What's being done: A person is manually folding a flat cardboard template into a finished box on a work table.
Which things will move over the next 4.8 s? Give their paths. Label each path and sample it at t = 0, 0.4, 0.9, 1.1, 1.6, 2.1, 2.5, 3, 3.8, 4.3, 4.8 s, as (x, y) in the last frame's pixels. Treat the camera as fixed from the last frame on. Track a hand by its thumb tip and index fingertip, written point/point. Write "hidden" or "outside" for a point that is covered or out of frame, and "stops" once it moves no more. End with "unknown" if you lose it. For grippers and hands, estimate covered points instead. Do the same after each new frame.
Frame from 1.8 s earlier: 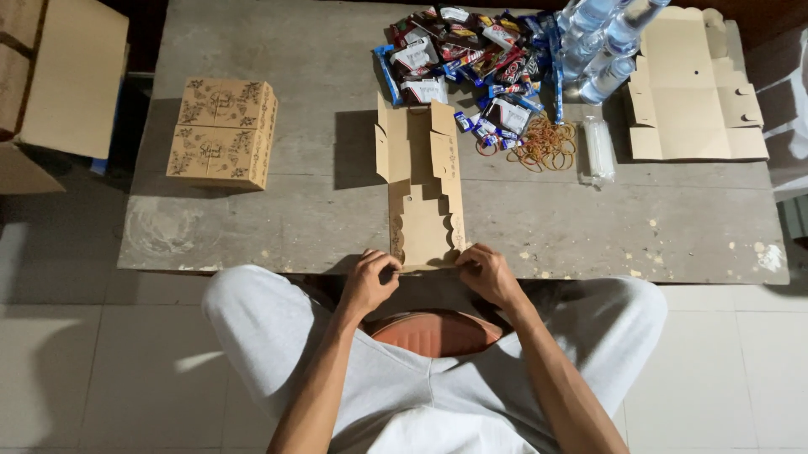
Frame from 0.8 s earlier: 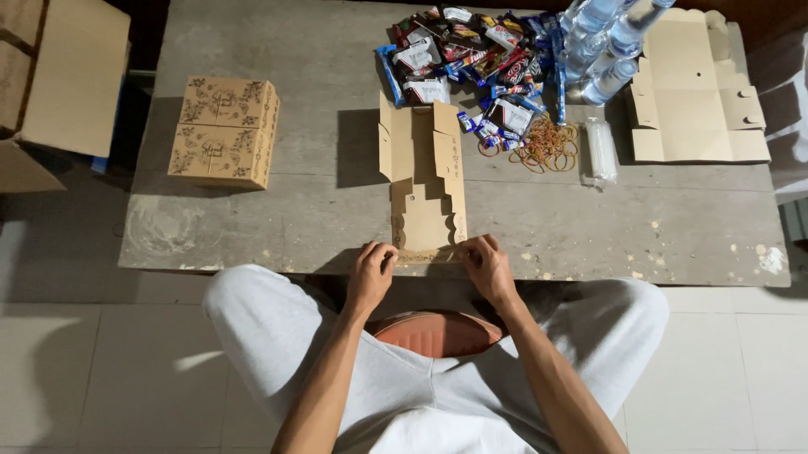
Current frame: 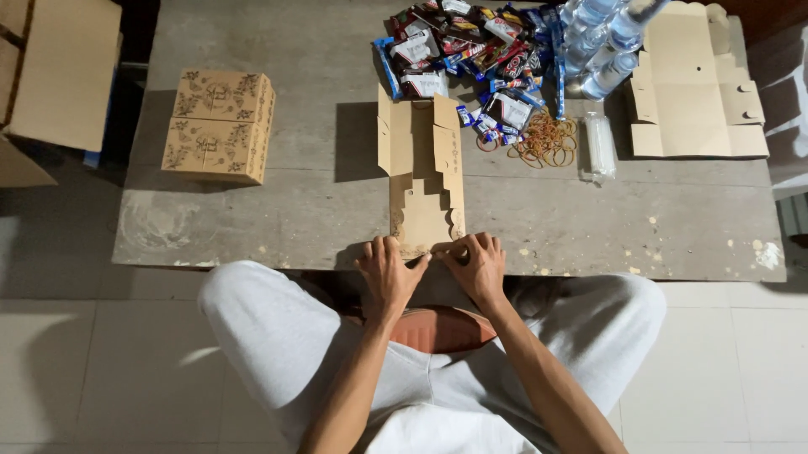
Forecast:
partly folded brown cardboard box template: (423, 178) (423, 176) (423, 177) (424, 176) (423, 176) (423, 177) (423, 178) (422, 180) (420, 206) stops
left hand: (424, 261)/(397, 253) (399, 259)/(394, 250) (387, 257)/(397, 249) (388, 257)/(397, 249) (387, 257)/(395, 249) (388, 259)/(396, 251) (389, 259)/(397, 249) (398, 267)/(399, 266) (391, 272)/(391, 246) (392, 246)/(391, 240) (393, 251)/(402, 247)
right hand: (443, 256)/(460, 249) (444, 255)/(461, 248) (431, 261)/(461, 247) (428, 261)/(463, 245) (449, 252)/(458, 242) (468, 254)/(464, 241) (472, 248)/(467, 237) (461, 264)/(459, 251) (471, 251)/(461, 246) (465, 237)/(465, 242) (467, 259)/(454, 244)

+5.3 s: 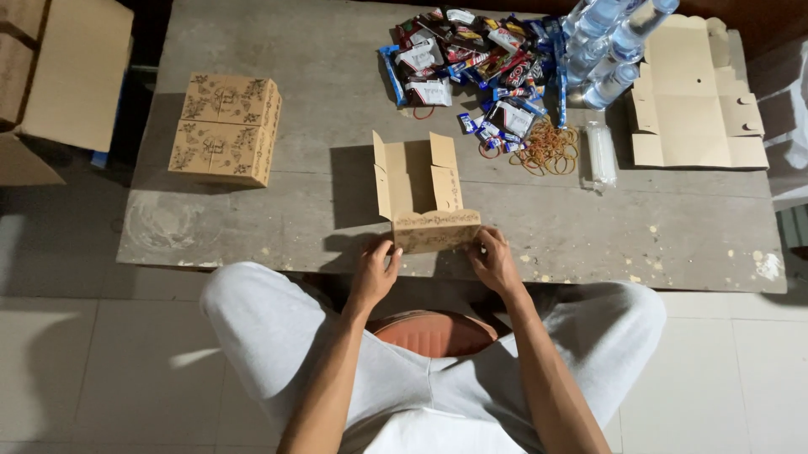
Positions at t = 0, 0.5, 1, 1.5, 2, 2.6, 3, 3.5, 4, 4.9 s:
partly folded brown cardboard box template: (423, 208) (425, 208) (422, 203) (420, 198) (423, 196) (421, 197) (421, 201) (430, 229) (441, 231) (436, 233)
left hand: (399, 251)/(397, 251) (403, 257)/(405, 256) (401, 244)/(395, 238) (410, 244)/(401, 242) (435, 248)/(405, 238) (408, 246)/(400, 236) (405, 250)/(398, 241) (470, 292)/(465, 278) (471, 262)/(475, 248) (411, 219)/(420, 200)
right hand: (471, 244)/(471, 241) (472, 254)/(465, 245) (469, 235)/(473, 230) (459, 237)/(464, 235) (445, 245)/(472, 233) (467, 243)/(478, 228) (470, 242)/(476, 232) (493, 235)/(497, 225) (533, 226)/(532, 226) (542, 223)/(540, 225)

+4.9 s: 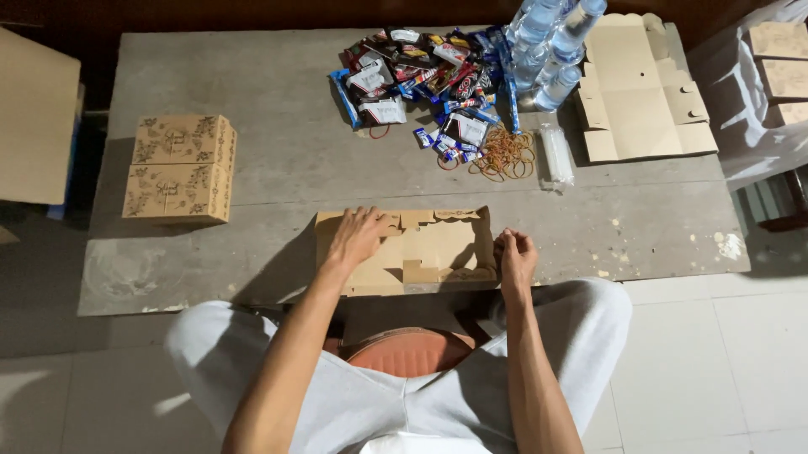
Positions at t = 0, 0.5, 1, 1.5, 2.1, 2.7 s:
partly folded brown cardboard box template: (404, 251) (371, 236) (382, 217) stops
left hand: (378, 240)/(384, 220) (310, 230)/(313, 224) (348, 247)/(338, 237) (380, 301)/(367, 273) (367, 305)/(367, 279) (370, 300)/(351, 264)
right hand: (505, 230)/(505, 231) (504, 232)/(504, 233) (458, 248)/(460, 247) (436, 268)/(421, 252) (406, 300)/(409, 272) (406, 301)/(405, 262)

